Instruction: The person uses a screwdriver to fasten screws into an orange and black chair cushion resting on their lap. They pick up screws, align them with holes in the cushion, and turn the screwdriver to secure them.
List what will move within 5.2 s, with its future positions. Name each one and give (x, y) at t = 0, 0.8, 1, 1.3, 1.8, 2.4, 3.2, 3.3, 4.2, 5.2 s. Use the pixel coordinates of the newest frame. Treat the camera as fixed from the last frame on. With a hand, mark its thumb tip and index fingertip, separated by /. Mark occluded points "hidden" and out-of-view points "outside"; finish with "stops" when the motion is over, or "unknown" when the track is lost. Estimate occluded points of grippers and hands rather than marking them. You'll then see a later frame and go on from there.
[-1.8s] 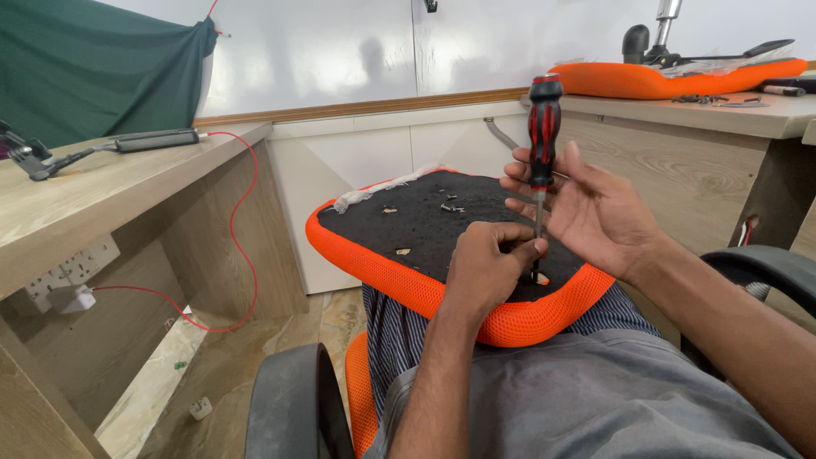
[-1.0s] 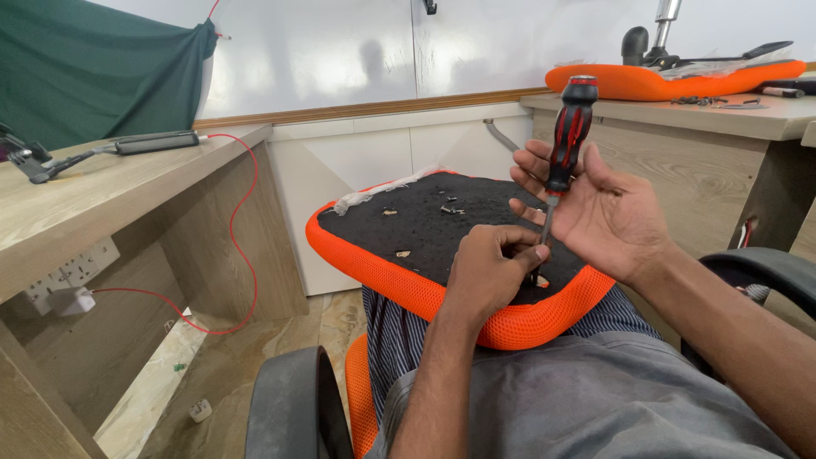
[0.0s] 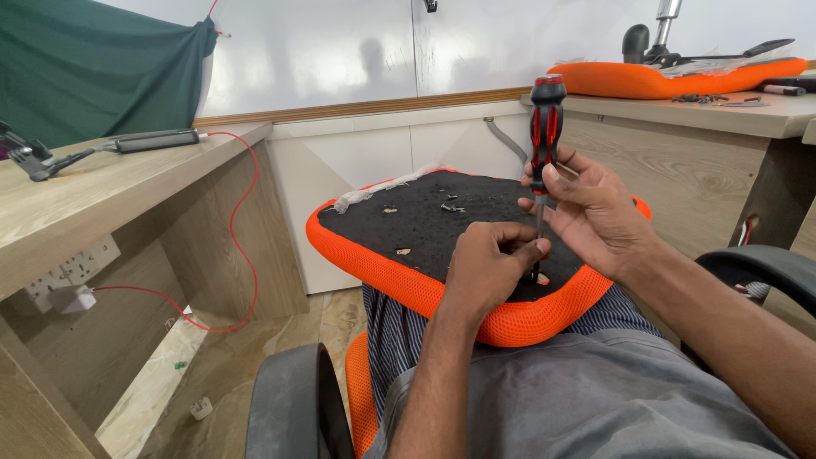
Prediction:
right hand: (548, 167)/(538, 156) (578, 155)/(533, 158) (568, 159)/(537, 157) (565, 165)/(537, 158) (550, 174)/(540, 164) (569, 162)/(532, 158) (566, 161)/(543, 163) (557, 169)/(542, 159) (573, 163)/(531, 158) (553, 170)/(528, 170)

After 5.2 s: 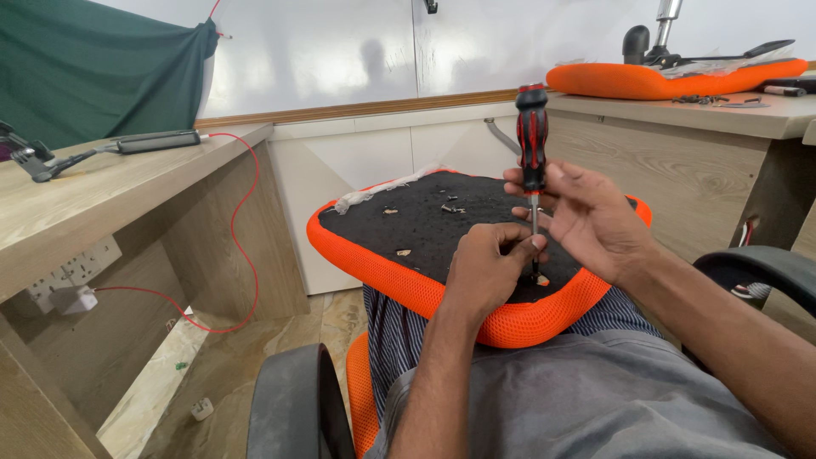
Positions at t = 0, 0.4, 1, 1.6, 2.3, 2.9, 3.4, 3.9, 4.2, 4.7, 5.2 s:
red and black screwdriver: (534, 179) (547, 176) (550, 176) (543, 176) (544, 177) (545, 176) (545, 177) (543, 177) (547, 176) (550, 176) (555, 177)
left hand: (544, 239)/(542, 255) (544, 242)/(546, 252) (544, 239)/(546, 255) (542, 238)/(546, 249) (547, 244)/(545, 247) (543, 243)/(545, 251) (544, 250)/(539, 253) (544, 250)/(540, 255) (542, 253)/(538, 251) (543, 256)/(543, 249) (542, 248)/(543, 246)
right hand: (553, 171)/(528, 171) (550, 177)/(530, 161) (557, 161)/(539, 159) (575, 156)/(537, 162) (552, 169)/(540, 161) (559, 166)/(528, 162) (566, 161)/(527, 161) (566, 166)/(533, 166) (545, 171)/(541, 161) (563, 165)/(530, 159) (571, 169)/(523, 167)

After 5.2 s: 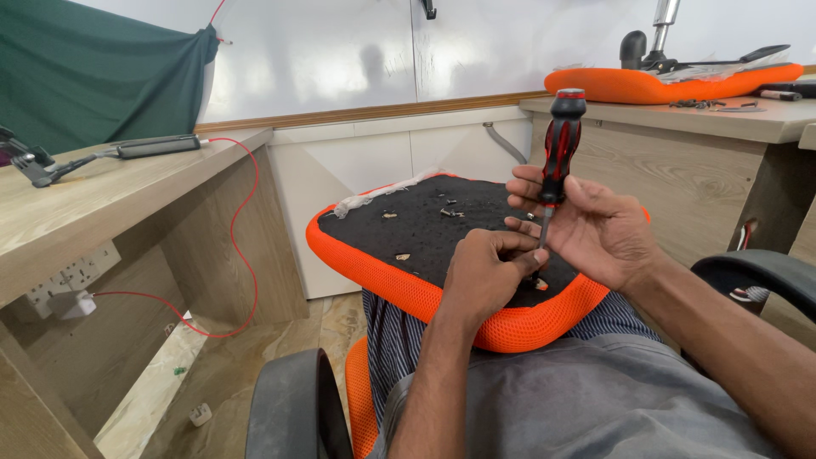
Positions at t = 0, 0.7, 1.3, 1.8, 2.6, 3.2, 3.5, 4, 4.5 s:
right hand: (571, 175)/(523, 172) (553, 181)/(528, 169) (562, 188)/(533, 169) (557, 183)/(530, 175) (544, 189)/(540, 164) (542, 193)/(532, 170) (567, 174)/(527, 173) (556, 182)/(527, 168) (546, 192)/(534, 168)

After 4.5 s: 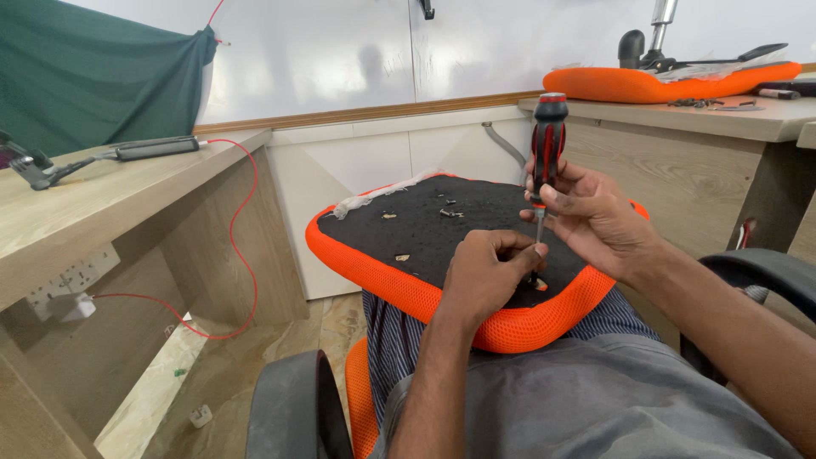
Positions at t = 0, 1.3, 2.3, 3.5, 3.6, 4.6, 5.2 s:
right hand: (544, 192)/(532, 168) (564, 180)/(526, 178) (554, 195)/(531, 172) (553, 196)/(536, 173) (576, 178)/(536, 165) (558, 191)/(532, 179) (549, 197)/(522, 184)

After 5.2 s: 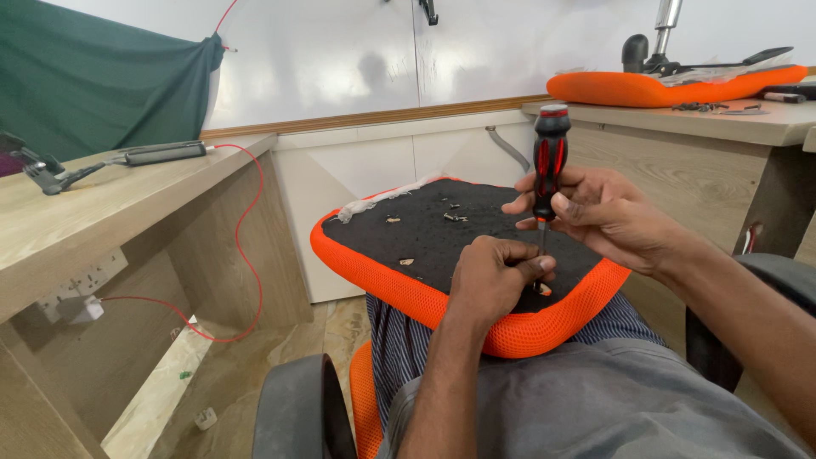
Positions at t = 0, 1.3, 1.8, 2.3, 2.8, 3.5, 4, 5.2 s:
red and black screwdriver: (544, 195) (562, 196) (553, 192) (560, 195) (562, 195) (626, 171) (596, 229) (626, 207)
orange and black chair cushion: (473, 254) (473, 254) (473, 254) (473, 254) (473, 254) (476, 252) (481, 246) (469, 235)
left hand: (551, 260)/(551, 265) (551, 262)/(554, 266) (544, 259)/(548, 263) (546, 262)/(550, 267) (544, 264)/(550, 264) (582, 301)/(522, 264) (587, 329)/(545, 269) (394, 317)/(418, 263)
right hand: (554, 201)/(526, 188) (576, 204)/(540, 193) (552, 193)/(538, 186) (569, 200)/(544, 185) (561, 208)/(548, 191) (629, 162)/(624, 157) (575, 238)/(571, 229) (596, 213)/(599, 216)

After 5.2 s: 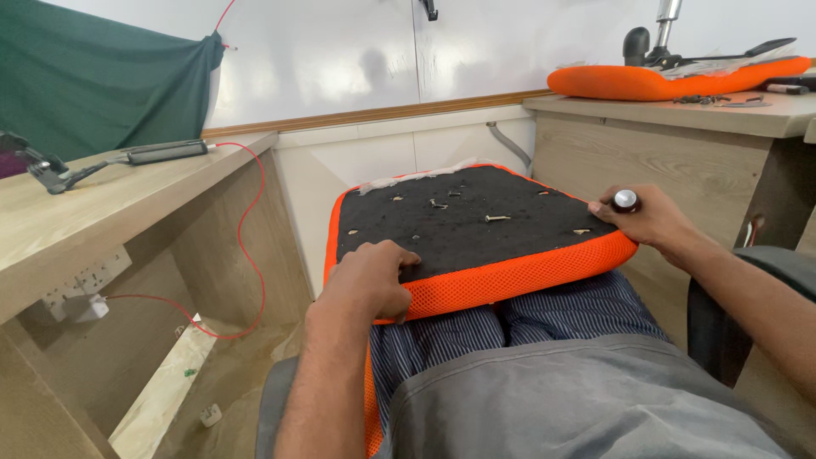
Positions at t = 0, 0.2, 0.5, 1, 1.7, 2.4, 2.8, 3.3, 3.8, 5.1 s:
red and black screwdriver: (624, 201) (613, 192) (616, 184) (600, 191) (540, 240) (541, 241) (543, 242) (545, 242) stops
orange and black chair cushion: (467, 229) (464, 228) (461, 229) (461, 232) (441, 246) stops
long silver screw: (497, 218) (497, 218) (497, 218) (497, 218) (497, 218) (473, 251) (478, 255) (538, 283) stops
left hand: (391, 311)/(415, 258) (460, 333)/(436, 269) (502, 313)/(480, 243) (549, 293)/(553, 263) (528, 344)/(537, 301) (465, 247)/(461, 249) (473, 252)/(459, 247) (539, 268)/(532, 271) (543, 279)/(540, 273) (545, 287)/(535, 254)
right hand: (594, 208)/(597, 211) (590, 202)/(590, 206) (589, 199)/(587, 201) (578, 209)/(573, 203) (521, 242)/(522, 233) (525, 245)/(523, 236) (524, 246)/(521, 236) (533, 251)/(523, 235) stops

